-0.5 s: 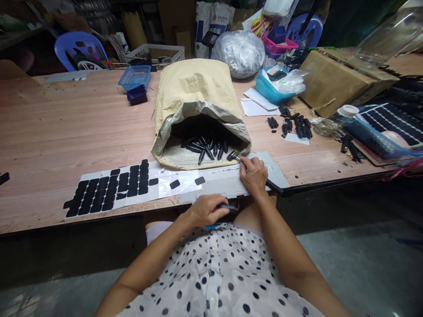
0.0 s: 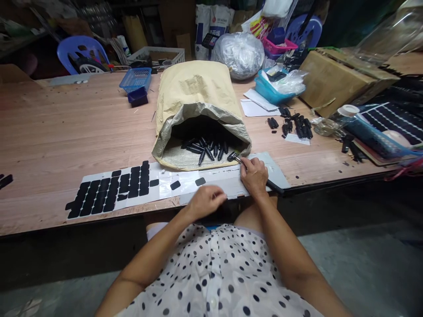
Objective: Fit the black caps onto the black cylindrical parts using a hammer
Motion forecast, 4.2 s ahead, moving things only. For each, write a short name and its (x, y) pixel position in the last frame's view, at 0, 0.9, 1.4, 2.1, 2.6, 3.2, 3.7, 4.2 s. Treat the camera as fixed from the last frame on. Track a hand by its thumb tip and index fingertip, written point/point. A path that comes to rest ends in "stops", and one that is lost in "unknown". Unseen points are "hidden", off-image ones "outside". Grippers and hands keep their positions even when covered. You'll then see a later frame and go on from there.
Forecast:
small hammer: (254, 173) (255, 173) (248, 183) (242, 192) (258, 175) stops
black cylindrical part: (202, 158) (215, 175) (215, 175) (214, 173) (217, 173) (215, 173) hidden hidden
left hand: (223, 195)/(223, 199) (216, 177)/(217, 174) (216, 177)/(217, 174) (217, 177)/(217, 174) (215, 173)/(217, 174) (212, 169)/(213, 177) (213, 215)/(215, 215) (213, 155)/(212, 164)
right hand: (242, 165)/(239, 159) (242, 164)/(238, 159) (239, 176)/(232, 168) (231, 182)/(223, 174) (247, 165)/(243, 160) (245, 166)/(242, 161) stops

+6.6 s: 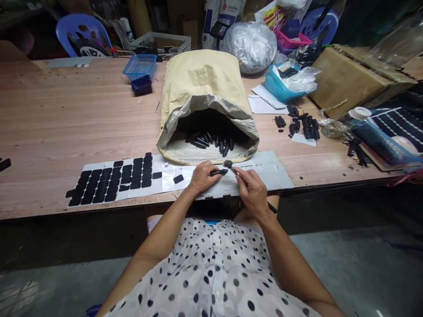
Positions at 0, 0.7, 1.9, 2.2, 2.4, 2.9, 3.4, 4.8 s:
small hammer: (249, 186) (258, 173) (259, 172) (258, 173) (258, 173) (257, 173) (258, 176) (262, 174)
black cylindrical part: (198, 144) (198, 144) (198, 144) (198, 147) (197, 147) (219, 170) stops
left hand: (219, 175)/(220, 173) (213, 168)/(213, 177) (223, 195)/(227, 195) (196, 148)/(199, 146) (196, 150)/(197, 150) (219, 173)/(221, 168) stops
right hand: (237, 174)/(231, 167) (246, 164)/(244, 159) (247, 164)/(244, 159) (247, 164)/(243, 159) (246, 164)/(243, 159) (245, 164)/(243, 158) (248, 165)/(244, 159) (249, 163)/(246, 159)

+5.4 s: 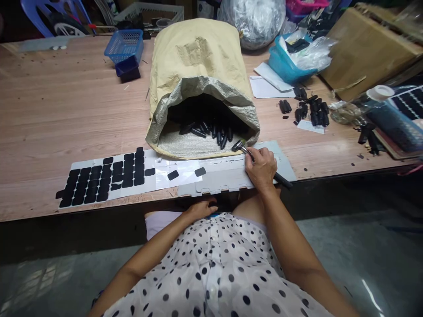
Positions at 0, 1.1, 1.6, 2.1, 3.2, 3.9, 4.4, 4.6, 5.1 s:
small hammer: (262, 165) (260, 164) (261, 164) (253, 177) (265, 163) (261, 163) stops
black cylindrical part: (187, 129) (187, 129) (219, 163) (218, 162) (220, 162) (221, 160) (226, 213) hidden hidden
left hand: (217, 209)/(218, 204) (185, 135)/(186, 132) (215, 166)/(217, 162) (217, 165)/(217, 163) (217, 166)/(217, 163) (217, 161)/(217, 164) (224, 215)/(226, 212) (211, 208)/(214, 202) (199, 141)/(203, 136)
right hand: (248, 155)/(245, 149) (246, 154)/(244, 149) (246, 154)/(244, 149) (240, 166)/(233, 159) (250, 151)/(247, 148) (248, 153)/(246, 148) stops

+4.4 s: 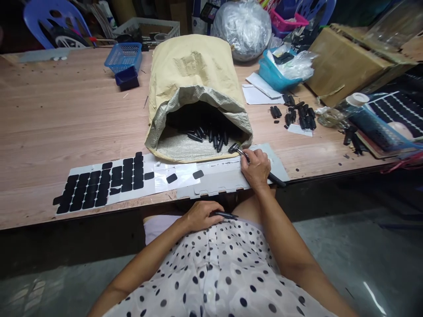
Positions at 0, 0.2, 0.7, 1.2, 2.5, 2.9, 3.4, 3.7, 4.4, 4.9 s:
small hammer: (256, 166) (256, 165) (255, 166) (254, 165) (248, 179) (242, 179) (260, 165) (256, 167) stops
black cylindrical part: (195, 138) (195, 138) (195, 139) (203, 151) (217, 164) (214, 165) (217, 164) (218, 163) (217, 163) (233, 210)
left hand: (222, 217)/(225, 214) (210, 211)/(213, 206) (196, 145)/(200, 140) (201, 155)/(202, 153) (214, 168)/(217, 164) (214, 167)/(216, 165) (214, 167)/(215, 165) (213, 162)/(214, 167) (212, 160)/(209, 170) (226, 206)/(228, 209)
right hand: (243, 156)/(241, 151) (243, 156)/(241, 151) (242, 156)/(240, 152) (241, 156)/(239, 151) (235, 168)/(227, 161) (228, 169)/(221, 164) (246, 154)/(243, 150) (243, 157)/(241, 153) stops

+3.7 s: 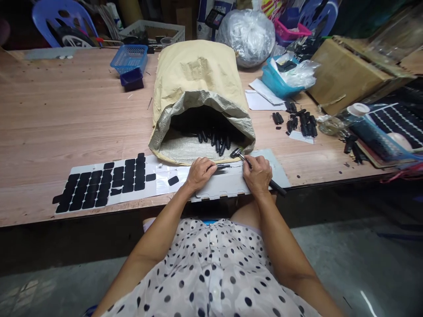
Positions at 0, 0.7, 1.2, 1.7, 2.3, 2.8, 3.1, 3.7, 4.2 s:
small hammer: (258, 172) (259, 171) (258, 171) (257, 171) (257, 171) (256, 171) (257, 171) (248, 187) (242, 188)
black cylindrical part: (220, 166) (220, 166) (234, 214) hidden hidden hidden hidden hidden hidden
black cylindrical part: hidden hidden (200, 136) (200, 136) (200, 136) (214, 169) stops
left hand: (215, 166)/(216, 170) (214, 163)/(211, 173) (228, 210)/(229, 213) (217, 222)/(219, 224) (199, 138)/(198, 137) (210, 174)/(213, 170) (213, 172)/(213, 169) (214, 172)/(217, 167) (214, 171)/(218, 168)
right hand: (246, 162)/(243, 157) (246, 161)/(244, 157) (246, 162)/(243, 156) (245, 161)/(243, 157) (244, 162)/(242, 156) (244, 161)/(242, 156) (245, 161)/(242, 155) (235, 176)/(227, 167) (230, 178)/(222, 170)

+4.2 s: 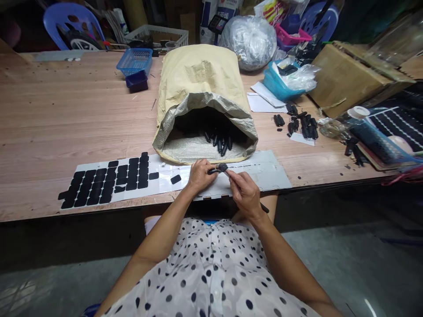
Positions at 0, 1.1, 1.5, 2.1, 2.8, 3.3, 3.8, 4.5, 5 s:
small hammer: (243, 188) (259, 171) (258, 172) (257, 171) (257, 171) (248, 181) (244, 185) (259, 173) (258, 173)
black cylindrical part: (216, 170) (216, 169) (222, 217) hidden hidden hidden hidden hidden hidden
black cylindrical part: (224, 150) (224, 150) (224, 150) (223, 151) (215, 170) stops
left hand: (215, 172)/(219, 169) (210, 167)/(211, 173) (217, 217)/(219, 218) (224, 157)/(225, 159) (210, 173)/(212, 170) (213, 172)/(216, 168) (213, 172)/(217, 168) (213, 170)/(216, 169) (210, 168)/(213, 170)
right hand: (231, 179)/(223, 171) (246, 162)/(243, 157) (246, 162)/(243, 156) (245, 161)/(242, 156) (244, 161)/(242, 156) (238, 171)/(230, 162) (232, 176)/(223, 167) (247, 161)/(243, 157) (246, 163)/(242, 158)

